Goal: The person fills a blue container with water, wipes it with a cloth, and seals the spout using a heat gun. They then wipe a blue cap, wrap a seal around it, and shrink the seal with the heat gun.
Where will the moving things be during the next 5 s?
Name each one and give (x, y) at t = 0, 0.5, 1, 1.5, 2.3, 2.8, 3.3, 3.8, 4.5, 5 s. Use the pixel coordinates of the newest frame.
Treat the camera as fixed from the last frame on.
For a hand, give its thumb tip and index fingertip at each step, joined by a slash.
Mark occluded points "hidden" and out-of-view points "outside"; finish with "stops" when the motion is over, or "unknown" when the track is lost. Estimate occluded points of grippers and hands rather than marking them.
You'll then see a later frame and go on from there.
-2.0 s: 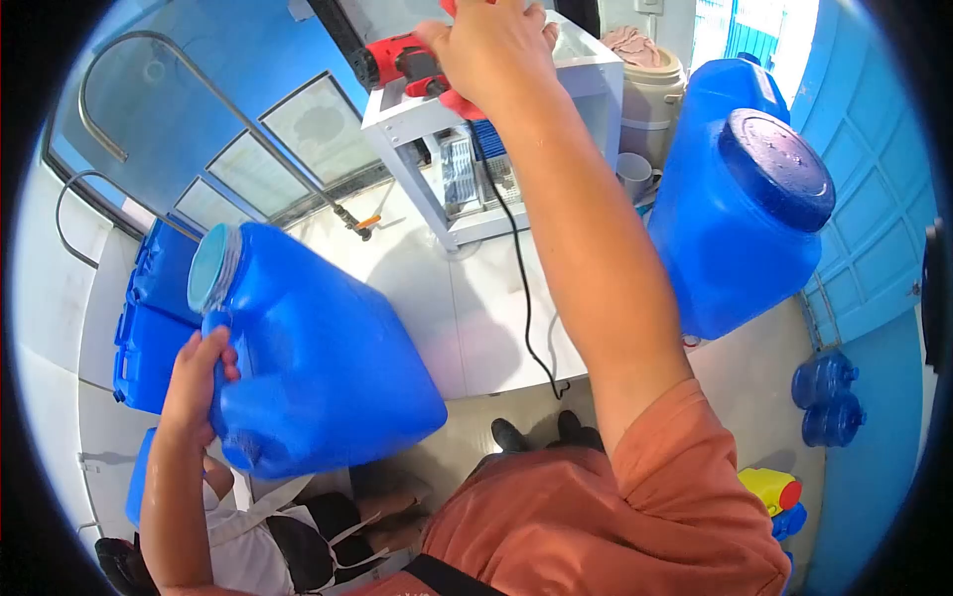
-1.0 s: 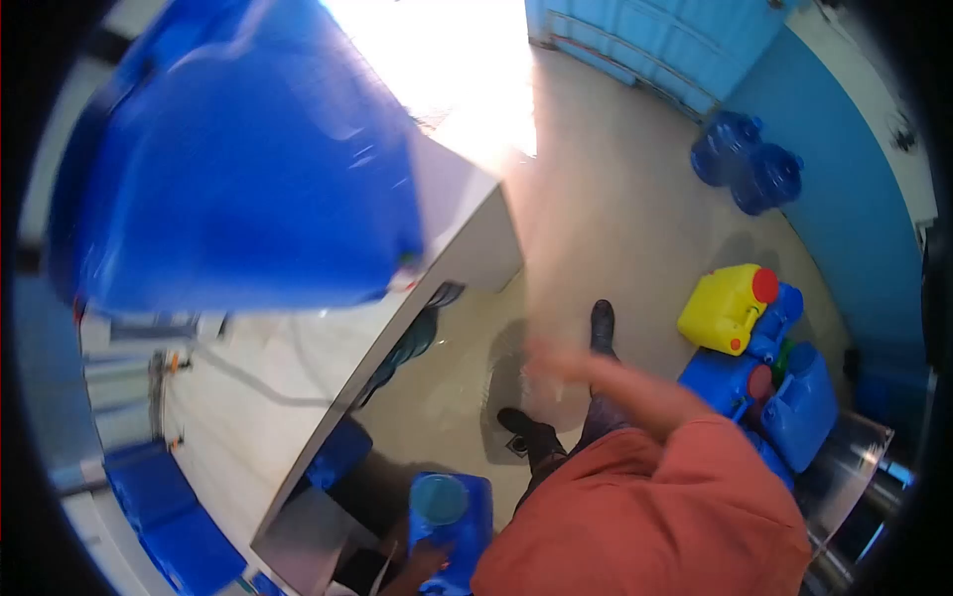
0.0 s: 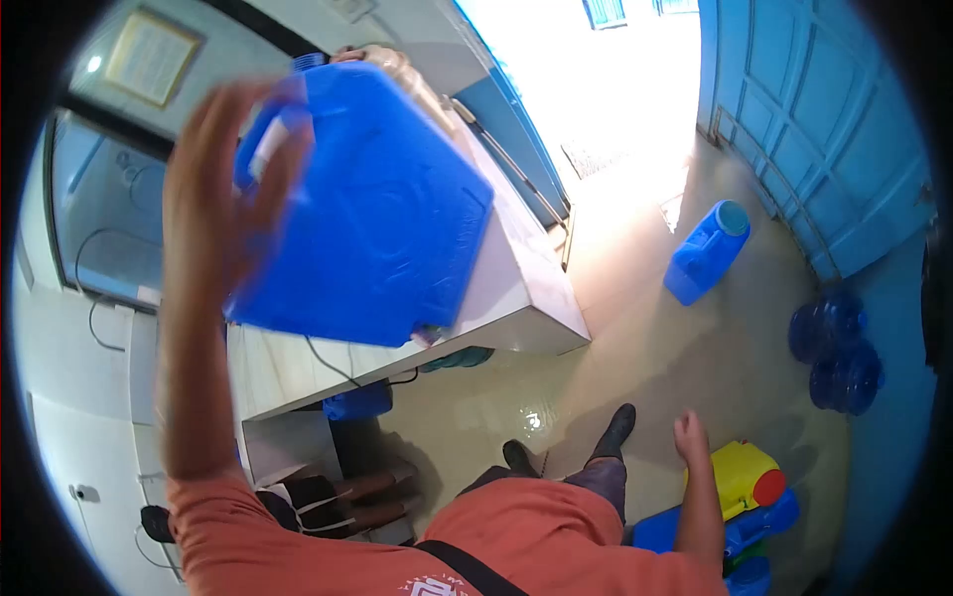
large blue water container: (365, 209) (262, 298) (202, 386) (212, 371) (216, 321) (234, 329) (228, 328) stops
dark blue round lid: (134, 375) (121, 417) (191, 398) (255, 328) (275, 265) (263, 281) (255, 309) (299, 329) stops
left hand: (303, 150)/(290, 115) (103, 330)/(112, 303) (154, 406)/(144, 389) (227, 348)/(218, 340) (149, 305)/(157, 302) (167, 293)/(180, 294) (167, 295)/(180, 295) (162, 307)/(177, 304) (289, 379)/(286, 373) (330, 397)/(333, 388)
right hand: (675, 425)/(683, 416) (369, 417)/(366, 391) (229, 372)/(249, 367) (244, 352)/(253, 315) (260, 277)/(269, 269) (249, 291)/(256, 274) (253, 319)/(249, 298) (274, 381)/(271, 357) (480, 441)/(501, 426) (499, 551)/(505, 555)

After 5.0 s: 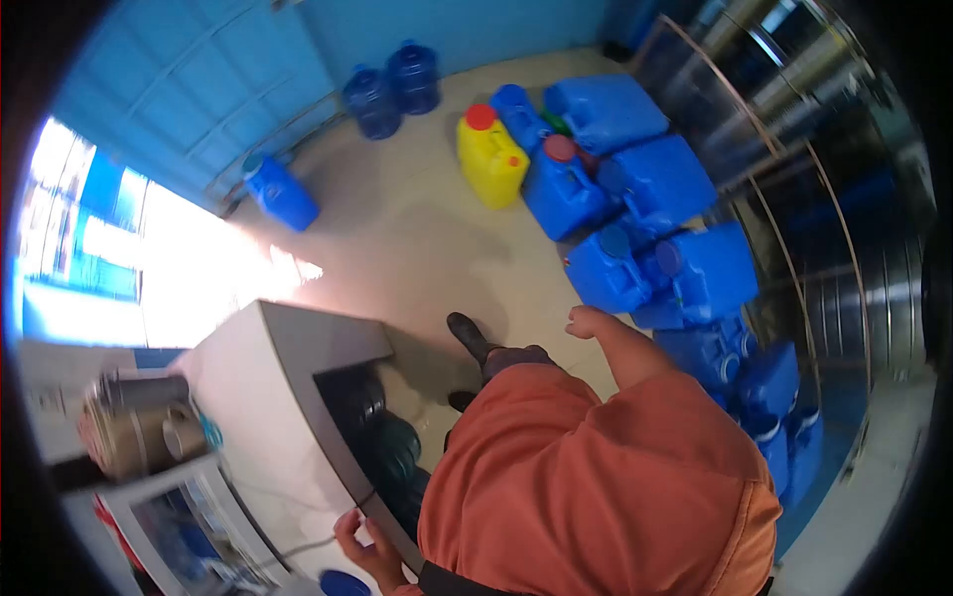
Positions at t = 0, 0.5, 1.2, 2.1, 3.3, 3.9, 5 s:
large blue water container: (608, 271) (608, 271) (608, 271) (529, 198) (543, 214) (496, 222) (238, 338)
teal-blue round lid: (614, 241) (614, 241) (614, 241) (468, 240) (357, 420) (371, 494) (179, 365)
left hand: (363, 523)/(348, 516) (433, 307)/(431, 284) (432, 202)/(432, 196) (501, 205)/(518, 168) (339, 444)/(278, 440) (333, 471)/(298, 493) (210, 440)/(119, 411)
right hand: (566, 330)/(574, 324) (595, 343)/(600, 346) (621, 278)/(625, 278) (547, 192)/(540, 183) (524, 219)/(527, 213) (533, 218)/(539, 213) (189, 344)/(130, 321)

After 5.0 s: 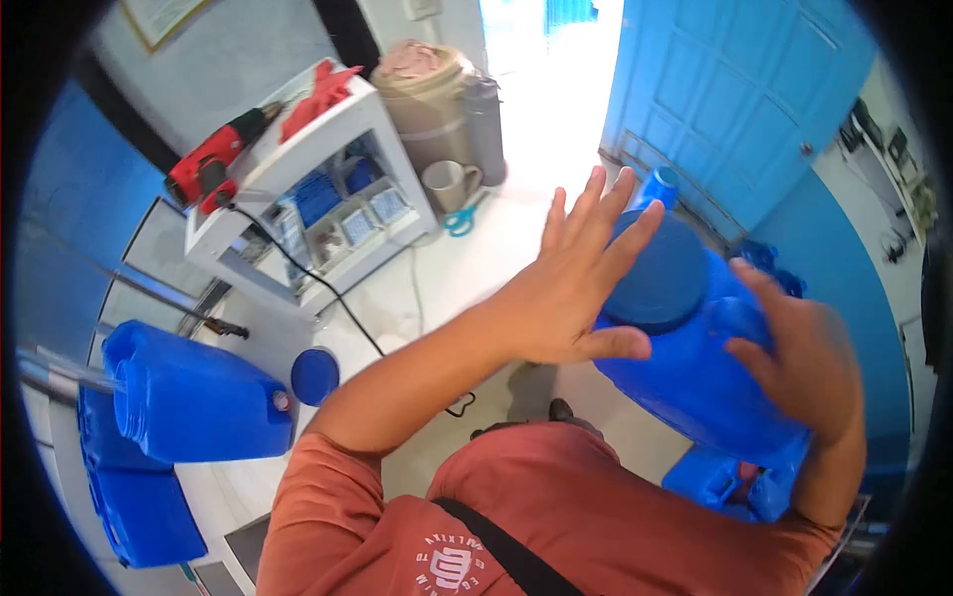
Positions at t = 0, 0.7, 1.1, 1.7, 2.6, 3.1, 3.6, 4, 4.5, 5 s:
large blue water container: (707, 358) (521, 222) (483, 186) (483, 175) (507, 196) stops
teal-blue round lid: (655, 271) (454, 58) stops
red and black heat gun: (216, 156) (216, 156) (216, 156) (216, 156) (216, 156) (216, 156) (216, 156) (216, 156) (217, 153) (190, 157)
blue shrink seal: hidden hidden hidden hidden (444, 318) (550, 317) (640, 202) (542, 228) stops
left hand: (636, 348)/(636, 208) (296, 223)/(306, 220) (350, 182)/(343, 169) (350, 172)/(348, 158) (459, 348)/(377, 348) (559, 341)/(496, 260) (547, 274)/(537, 169) (558, 279)/(473, 155) (195, 148)/(183, 181) (189, 176)/(189, 174)
right hand: (736, 344)/(743, 265) (534, 156)/(524, 136) (488, 129)/(484, 113) (484, 114)/(478, 107) (474, 393)/(479, 343) (592, 324)/(593, 286) (637, 254)/(667, 241) (582, 250)/(604, 220) (483, 392)/(558, 350) (370, 457)/(378, 435)

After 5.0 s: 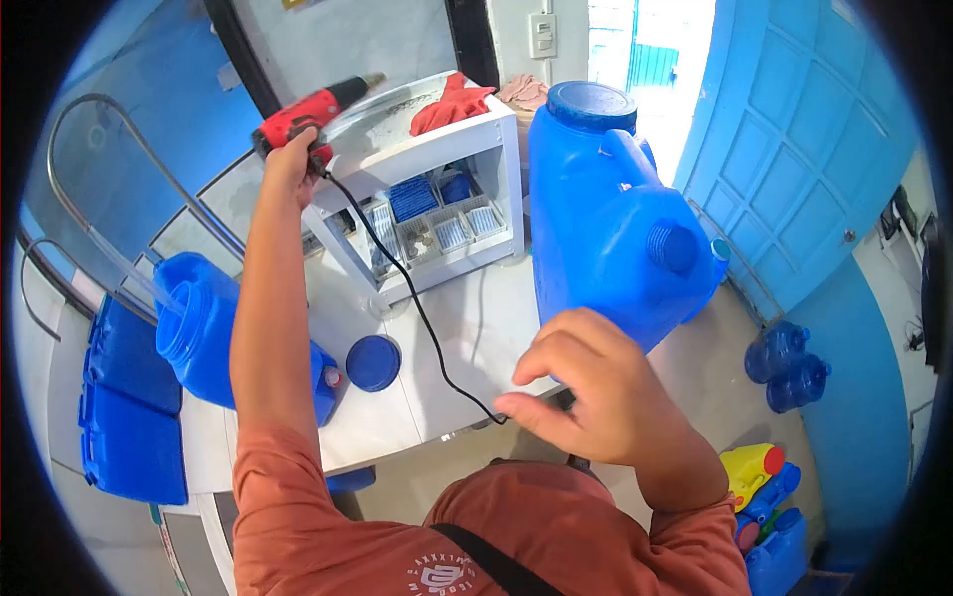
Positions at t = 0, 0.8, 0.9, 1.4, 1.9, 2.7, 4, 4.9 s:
large blue water container: (614, 223) (614, 223) (614, 223) (614, 223) (614, 223) (614, 223) (614, 223) (632, 239)
red and black heat gun: (308, 119) (873, 318) (868, 337) (784, 383) (758, 386) (765, 379) (323, 133) (334, 128)
blue shrink seal: (673, 249) (673, 249) (673, 249) (645, 249) (613, 254) (621, 90) stops
left hand: (318, 132)/(315, 131) (728, 386)/(742, 272) (710, 332)/(686, 208) (650, 267)/(711, 179) (633, 264)/(708, 166) (684, 300)/(726, 172) (399, 293)/(335, 232) (325, 271)/(327, 270)
right hand: (513, 407)/(534, 383) (834, 376)/(833, 295) (826, 393)/(835, 322) (760, 423)/(774, 391) (744, 426)/(760, 392) (732, 433)/(736, 399) (318, 241)/(353, 164) (697, 170)/(684, 145)

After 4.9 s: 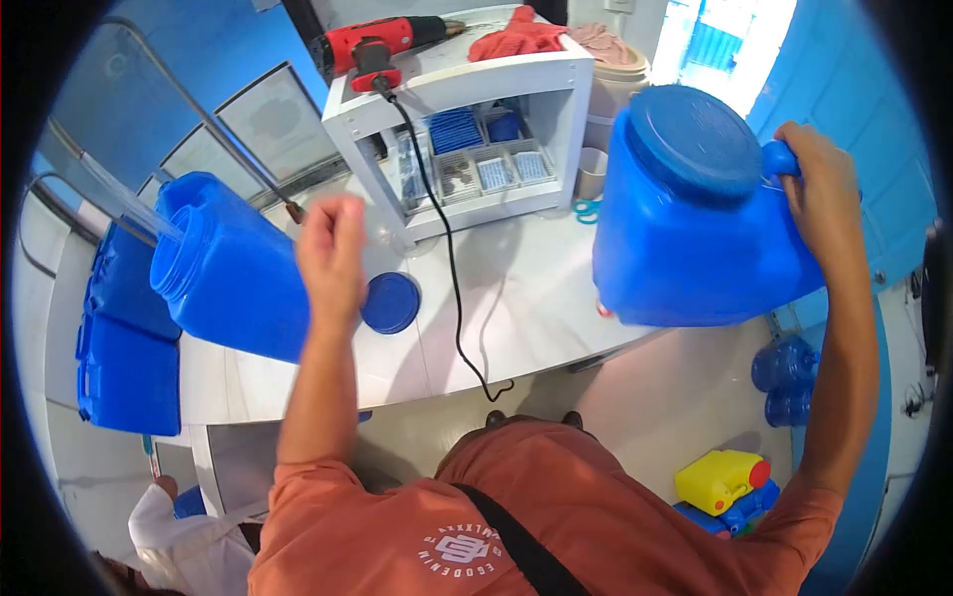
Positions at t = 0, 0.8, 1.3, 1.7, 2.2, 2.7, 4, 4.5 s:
red and black heat gun: (380, 45) (380, 45) (380, 45) (380, 45) (380, 45) (380, 45) (373, 45) (371, 136)
white printed shrink seal: hidden hidden (498, 156) (532, 250) (433, 316) (389, 270) (341, 308) (321, 350)
left hand: (352, 201)/(354, 200) (499, 177)/(493, 170) (498, 159)/(485, 150) (555, 266)/(513, 206) (408, 311)/(408, 300) (377, 284)/(397, 270) (329, 312)/(327, 300) (313, 357)/(312, 347)
right hand: (787, 174)/(780, 145) (748, 135)/(748, 88) (669, 351)/(696, 302) (603, 368)/(617, 333) (461, 328)/(462, 319) (394, 344)/(382, 298) (334, 55)/(387, 45) (359, 229)/(371, 132)

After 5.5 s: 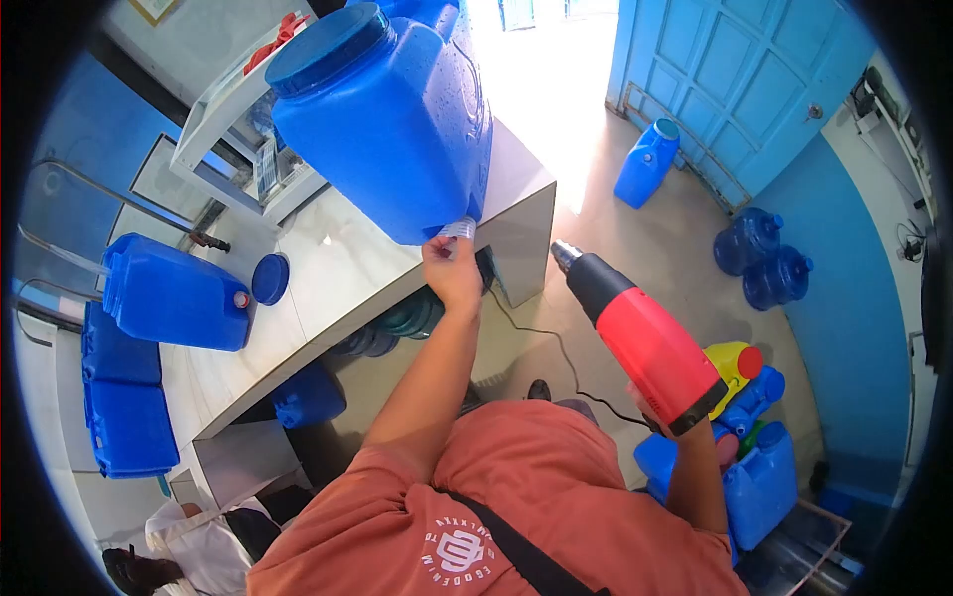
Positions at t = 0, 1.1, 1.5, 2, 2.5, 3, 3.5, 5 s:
large blue water container: (395, 127) (395, 127) (395, 127) (394, 114) (448, 58) stops
red and black heat gun: (643, 340) (582, 256) (584, 265) (719, 258) (466, 237) (164, 115) (176, 113) (176, 113)
left hand: (456, 238)/(445, 238) (459, 259)/(443, 236) (457, 253)/(439, 238) (427, 210)/(351, 175) (422, 264)/(387, 232) (106, 330)/(97, 327) (120, 253)/(115, 252) (118, 252)/(113, 253)
right hand: (636, 388)/(638, 374) (588, 306)/(578, 287) (595, 315)/(583, 295) (729, 335)/(689, 285) (505, 325)/(475, 261) (184, 121)/(194, 94) (207, 75)/(230, 55) (141, 128)/(145, 116)

